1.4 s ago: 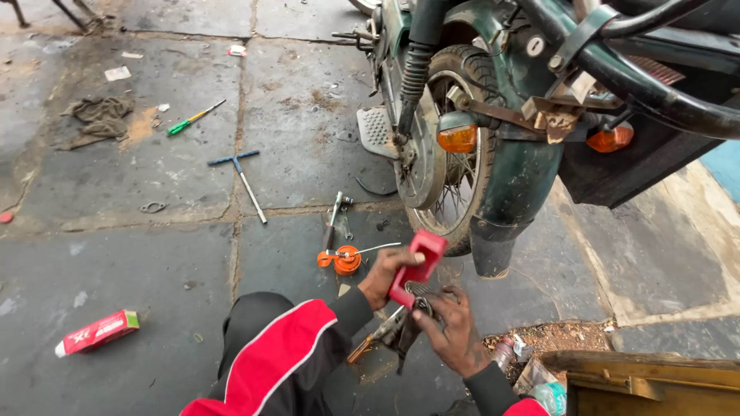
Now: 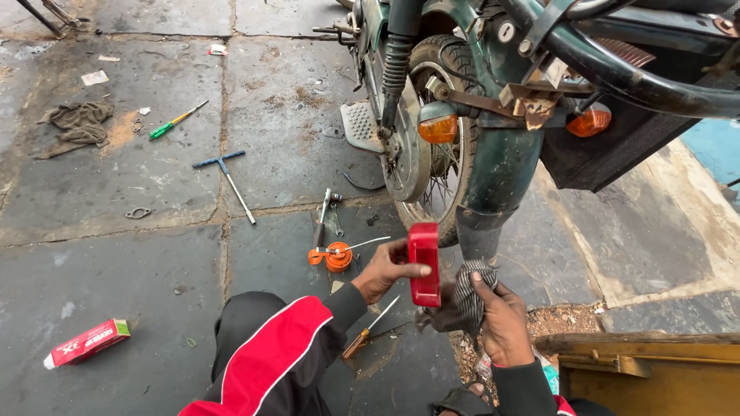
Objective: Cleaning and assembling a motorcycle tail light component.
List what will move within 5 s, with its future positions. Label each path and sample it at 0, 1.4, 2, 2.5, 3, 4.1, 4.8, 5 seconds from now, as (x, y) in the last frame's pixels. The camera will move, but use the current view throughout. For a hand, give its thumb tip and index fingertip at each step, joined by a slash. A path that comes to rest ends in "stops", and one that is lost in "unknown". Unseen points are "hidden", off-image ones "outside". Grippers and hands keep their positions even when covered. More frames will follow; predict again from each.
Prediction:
red tail light cover: (424, 265) (432, 291) (442, 296) (434, 294) (424, 292) (330, 283) (298, 308) (298, 308)
grey striped rag: (465, 298) (420, 319) (423, 331) (414, 322) (411, 326) (461, 304) (428, 321) (426, 325)
left hand: (423, 272)/(426, 246) (416, 303)/(429, 260) (425, 309)/(437, 265) (415, 302)/(432, 262) (417, 308)/(421, 264) (326, 282)/(317, 269) (342, 292)/(343, 284) (343, 297)/(342, 293)
right hand: (477, 277)/(470, 275) (459, 289)/(457, 262) (456, 297)/(469, 263) (447, 298)/(456, 270) (428, 316)/(442, 268) (477, 299)/(479, 290) (446, 322)/(448, 316) (443, 322)/(442, 317)

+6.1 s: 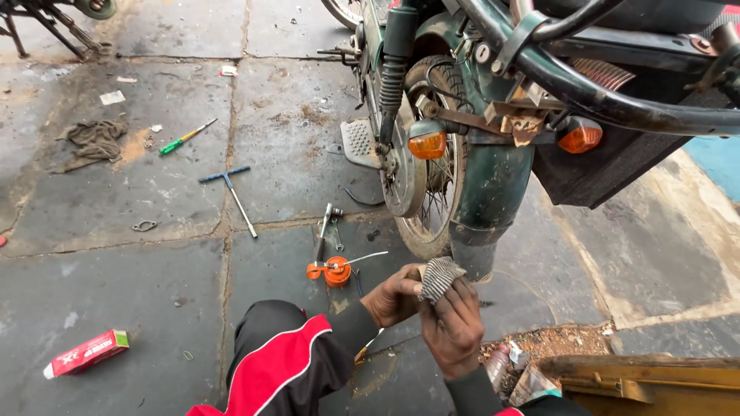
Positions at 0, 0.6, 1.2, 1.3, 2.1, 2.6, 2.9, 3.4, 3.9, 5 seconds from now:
clear rectangular plastic lens: (423, 273) (408, 271) (412, 269) (409, 272) (414, 265) (401, 267) (372, 256) (379, 258) (400, 271) (417, 264)
grey striped rag: (442, 278) (447, 279) (451, 266) (443, 269) (449, 276) (430, 282) (478, 291) (506, 310) (430, 293) (427, 280)
left hand: (420, 288)/(452, 275) (414, 269)/(452, 277) (400, 257)/(441, 267) (407, 260)/(450, 270) (414, 252)/(450, 280) (386, 251)/(439, 274) (351, 231)/(420, 262) (366, 235)/(428, 261) (407, 244)/(460, 273) (412, 250)/(447, 279)
right hand: (423, 294)/(430, 279) (422, 299)/(429, 286) (416, 289)/(440, 263) (406, 294)/(418, 270) (445, 287)/(450, 278) (421, 300)/(422, 291) (543, 298)/(534, 285) (545, 308)/(525, 303) (421, 301)/(425, 295) (414, 291)/(425, 282)

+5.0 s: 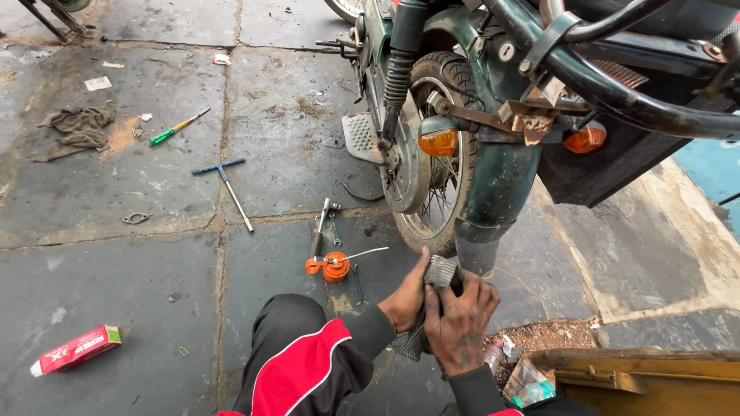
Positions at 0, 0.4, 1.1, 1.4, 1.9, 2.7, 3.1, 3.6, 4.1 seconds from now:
clear rectangular plastic lens: (439, 266) (440, 271) (433, 271) (430, 276) (426, 259) (447, 264) (454, 261) (449, 267) (447, 259)
grey striped rag: (439, 278) (426, 292) (433, 288) (437, 284) (474, 286) (458, 284) (460, 281) (460, 282) (447, 287)
left hand: (424, 247)/(458, 278) (419, 239)/(470, 274) (408, 245)/(458, 268) (412, 253)/(453, 278) (406, 231)/(454, 257) (431, 245)/(470, 249) (459, 264)/(451, 256) (456, 267)/(456, 265) (439, 251)/(454, 262)
right hand: (427, 290)/(437, 281) (410, 308)/(421, 298) (426, 302)/(434, 292) (428, 300)/(430, 287) (524, 274)/(498, 276) (465, 275)/(463, 262) (480, 263)/(473, 259) (480, 259)/(468, 263) (467, 270)/(464, 264)

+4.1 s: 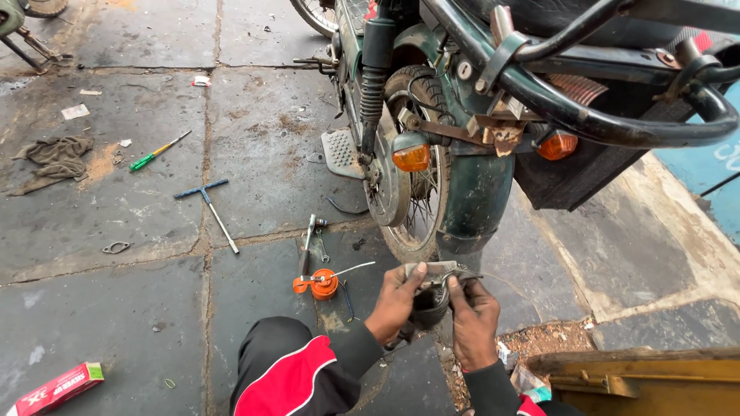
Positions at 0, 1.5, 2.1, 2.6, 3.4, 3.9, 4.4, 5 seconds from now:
clear rectangular plastic lens: (431, 273) (428, 281) (440, 285) (437, 288) (433, 282) (436, 296) (428, 274) (430, 272)
grey striped rag: (434, 300) (443, 306) (443, 307) (443, 304) (434, 308) (431, 328) (429, 305) (430, 308)
left hand: (423, 265)/(439, 275) (426, 271)/(423, 278) (438, 281)/(428, 284) (434, 276)/(430, 279) (431, 271)/(428, 275) (434, 280)/(438, 287) (427, 267)/(420, 272) (428, 265)/(421, 288)
right hand: (453, 282)/(449, 276) (470, 283)/(458, 276) (458, 283)/(452, 278) (453, 281)/(443, 279) (443, 286)/(439, 284) (464, 276)/(454, 282) (438, 292)/(434, 285) (439, 290)/(433, 288)

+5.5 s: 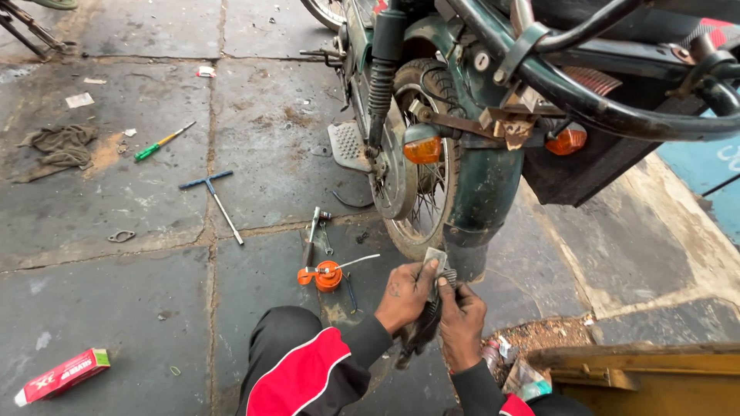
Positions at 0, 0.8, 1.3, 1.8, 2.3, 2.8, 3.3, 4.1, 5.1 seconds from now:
clear rectangular plastic lens: (434, 268) (432, 262) (417, 257) (442, 284) (443, 296) (450, 285) (447, 285) (444, 253) (475, 283)
grey striped rag: (429, 317) (431, 307) (412, 333) (454, 288) (448, 313) (467, 301) (453, 301) (468, 295) (439, 290)
left hand: (435, 261)/(425, 281) (432, 257)/(425, 275) (414, 246)/(421, 270) (448, 281)/(446, 284) (452, 305)/(444, 297) (446, 296)/(435, 287) (440, 297)/(441, 290) (430, 259)/(439, 261) (456, 301)/(460, 302)
right hand: (443, 283)/(436, 284) (437, 295)/(433, 288) (418, 315)/(415, 310) (468, 280)/(463, 274) (466, 284)/(467, 273) (516, 275)/(509, 272) (467, 289)/(470, 272) (498, 285)/(489, 271) (469, 276)/(481, 265)

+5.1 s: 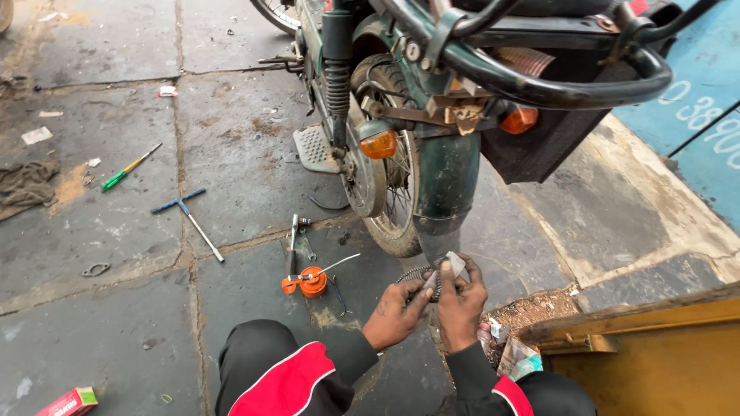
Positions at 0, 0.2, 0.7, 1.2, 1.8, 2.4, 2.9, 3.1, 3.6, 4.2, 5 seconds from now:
red tail light cover: hidden hidden (277, 341) (277, 341) (290, 343) (318, 336) (402, 287) (412, 281) (419, 283) (411, 282) (393, 291)
clear rectangular plastic lens: (449, 272) (439, 282) (431, 282) (379, 308) (401, 299) (428, 301) (433, 291) (435, 289) (443, 292) (427, 294) (407, 301)
grey striped rag: (422, 283) (442, 283) (424, 305) (396, 363) stops
left hand: (432, 292)/(437, 292) (434, 294)/(437, 293) (421, 292)/(425, 305) (379, 313)/(374, 316) (282, 337)/(277, 330) (324, 350)/(308, 339) (396, 303)/(399, 273) (405, 300)/(411, 266) (410, 300)/(414, 274) (408, 313)/(421, 244) (402, 279)/(416, 282)
right hand: (444, 266)/(455, 254) (453, 263)/(450, 258) (451, 264)/(439, 263) (396, 313)/(377, 289) (397, 314)/(404, 282) (425, 313)/(427, 289) (437, 297)/(436, 280) (438, 297)/(437, 279) (445, 301)/(445, 278) (421, 310)/(421, 303) (418, 307)/(416, 303)

